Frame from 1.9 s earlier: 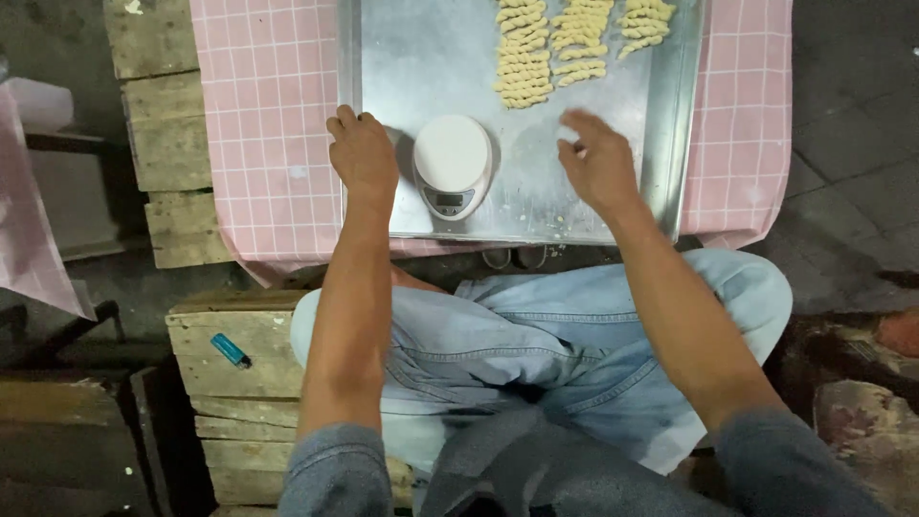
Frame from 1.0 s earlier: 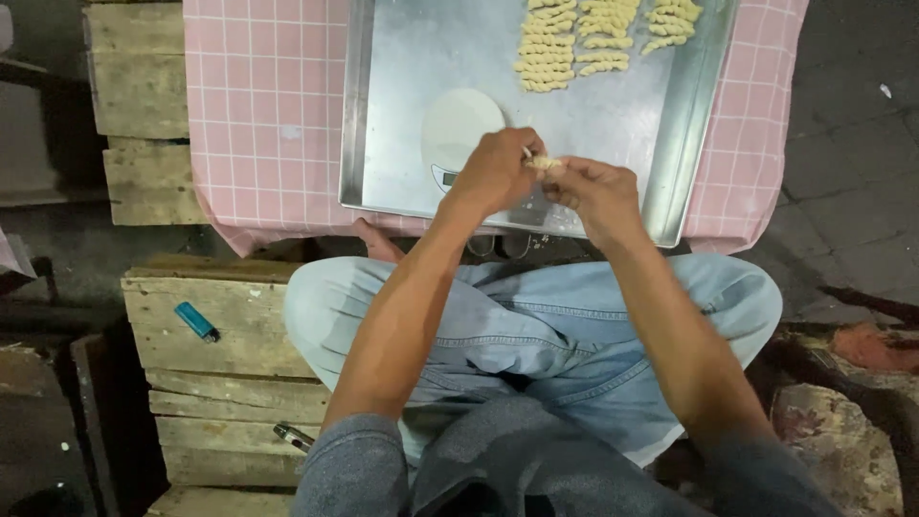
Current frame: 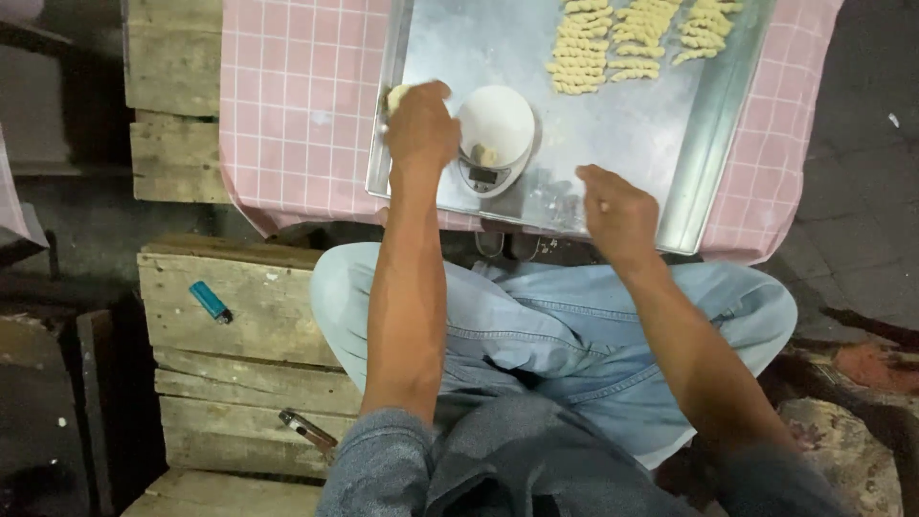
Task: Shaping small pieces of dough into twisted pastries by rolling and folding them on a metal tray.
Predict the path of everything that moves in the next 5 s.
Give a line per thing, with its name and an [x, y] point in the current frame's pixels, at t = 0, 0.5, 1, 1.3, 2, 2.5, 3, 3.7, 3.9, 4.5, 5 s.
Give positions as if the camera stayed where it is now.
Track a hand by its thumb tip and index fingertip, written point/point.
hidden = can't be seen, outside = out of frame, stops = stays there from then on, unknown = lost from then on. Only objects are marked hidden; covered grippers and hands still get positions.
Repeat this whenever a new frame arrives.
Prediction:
small dough piece: [487, 155] [562, 150] [592, 147] [594, 148] [589, 146] [599, 141] hidden hidden hidden [563, 168] [605, 168]
left hand: [448, 123]/[444, 97] [555, 159]/[555, 145] [593, 143]/[589, 144] [596, 142]/[588, 148] [590, 136]/[587, 140] [599, 130]/[593, 127] [604, 134]/[596, 135] [608, 119]/[642, 109] [620, 161]/[614, 159] [549, 97]/[605, 106] [588, 96]/[635, 111]
right hand: [594, 191]/[584, 170] [573, 154]/[573, 144] [598, 152]/[600, 133] [597, 146]/[604, 140] [586, 151]/[601, 132] [608, 144]/[616, 131] [588, 149]/[608, 131] [603, 217]/[627, 125] [658, 154]/[671, 108] [659, 172]/[620, 124] [626, 159]/[610, 142]

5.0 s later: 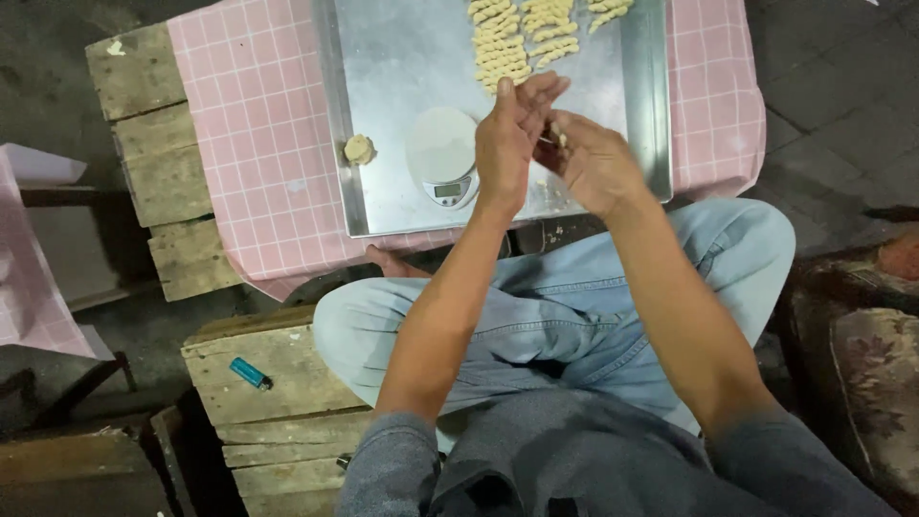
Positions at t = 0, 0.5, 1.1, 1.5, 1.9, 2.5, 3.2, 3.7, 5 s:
small dough piece: [559, 138] [581, 135] [562, 132] [559, 139] [563, 132] [559, 134] hidden hidden hidden
left hand: [501, 85]/[552, 80] [542, 150]/[539, 150] [560, 134]/[552, 125] [551, 131]/[554, 135] [560, 131]/[554, 120] [551, 127]/[554, 134] [562, 127]/[560, 142] [559, 153]/[579, 151] [559, 225]/[554, 173]
right hand: [568, 124]/[549, 114] [589, 142]/[580, 117] [561, 141]/[565, 118] [560, 145]/[566, 119] [564, 142]/[569, 118] [559, 136]/[567, 120] [553, 135]/[560, 131] [573, 137]/[581, 79] [550, 99]/[596, 52]

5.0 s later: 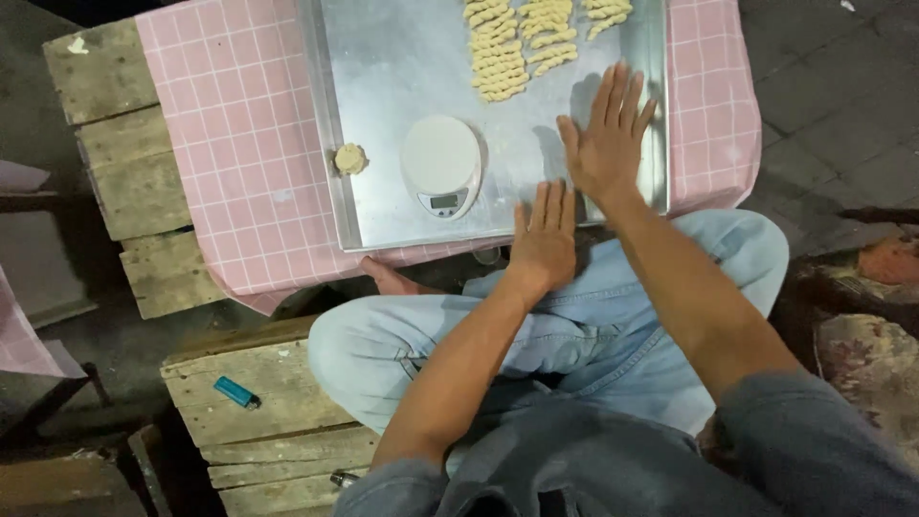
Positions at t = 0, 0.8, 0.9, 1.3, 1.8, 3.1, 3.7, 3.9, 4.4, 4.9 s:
small dough piece: hidden hidden hidden hidden hidden hidden [590, 156] [590, 134] [577, 140] [569, 149]
left hand: [566, 247]/[563, 194] [573, 233]/[567, 180] [577, 239]/[566, 178] [574, 231]/[565, 179] [576, 238]/[564, 184] [585, 154]/[583, 105] [562, 158]/[568, 150] [562, 155]/[558, 120] [572, 189]/[551, 141] [546, 169]/[542, 141]
right hand: [562, 120]/[611, 74] [563, 116]/[602, 66] [554, 85]/[601, 33] [558, 119]/[599, 67] [542, 106]/[578, 48] [589, 143]/[601, 100] [613, 151]/[611, 146] [605, 146]/[607, 118] [589, 175]/[605, 123] [632, 155]/[637, 132]

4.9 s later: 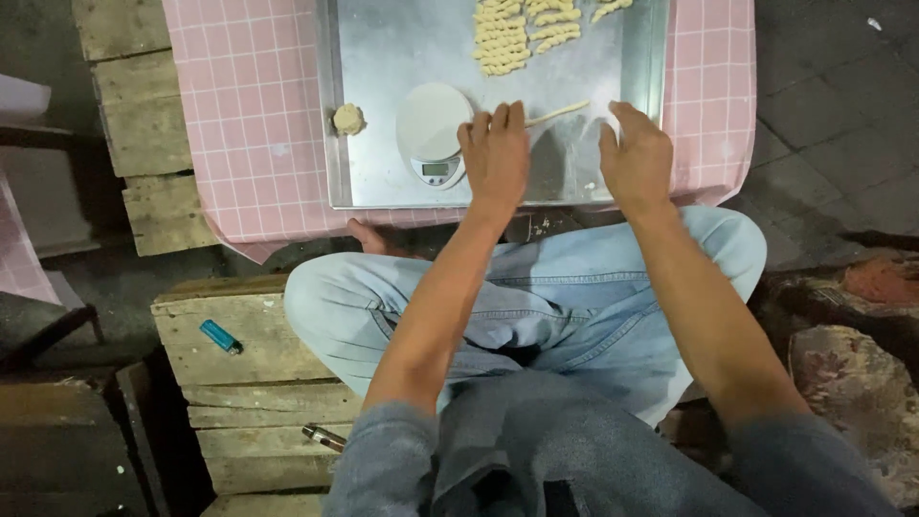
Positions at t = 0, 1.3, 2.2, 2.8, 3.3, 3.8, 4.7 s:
small dough piece: [546, 116] [538, 74] [531, 77] [536, 72] [535, 71] [532, 82] [528, 88]
left hand: [522, 136]/[519, 106] [537, 86]/[508, 44] [533, 76]/[510, 63] [534, 75]/[512, 72] [539, 78]/[530, 76] [533, 75]/[522, 72] [518, 75]/[514, 65]
right hand: [605, 126]/[611, 104] [546, 90]/[538, 86] [536, 89]/[544, 71] [541, 83]/[544, 76] [545, 89]/[547, 63] [538, 98]/[540, 64] [543, 97]/[546, 71]

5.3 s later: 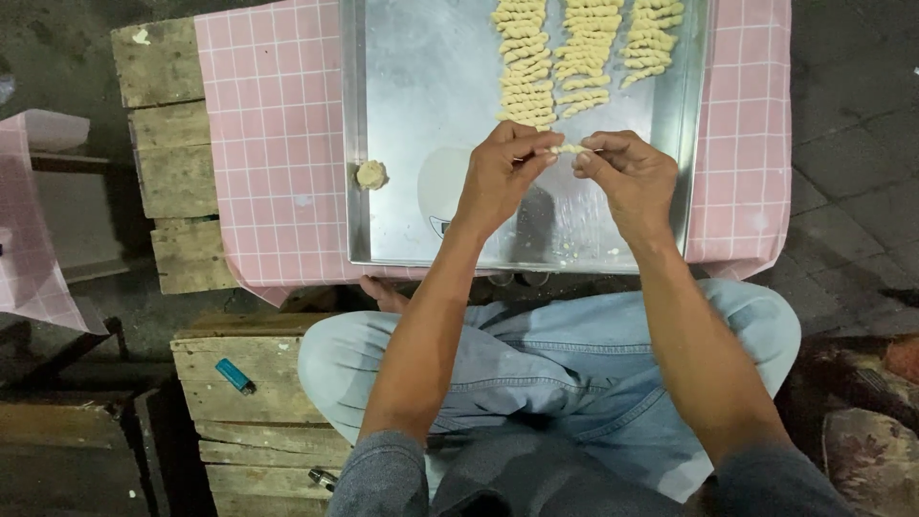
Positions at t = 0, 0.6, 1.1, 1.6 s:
small dough piece: [569, 148] [570, 151] [598, 187] [637, 99]
left hand: [551, 156]/[558, 139] [550, 156]/[550, 142] [573, 200]/[576, 188] [520, 183]/[503, 152]
right hand: [583, 153]/[587, 143] [587, 155]/[594, 142] [619, 184]/[629, 171] [692, 208]/[699, 195]

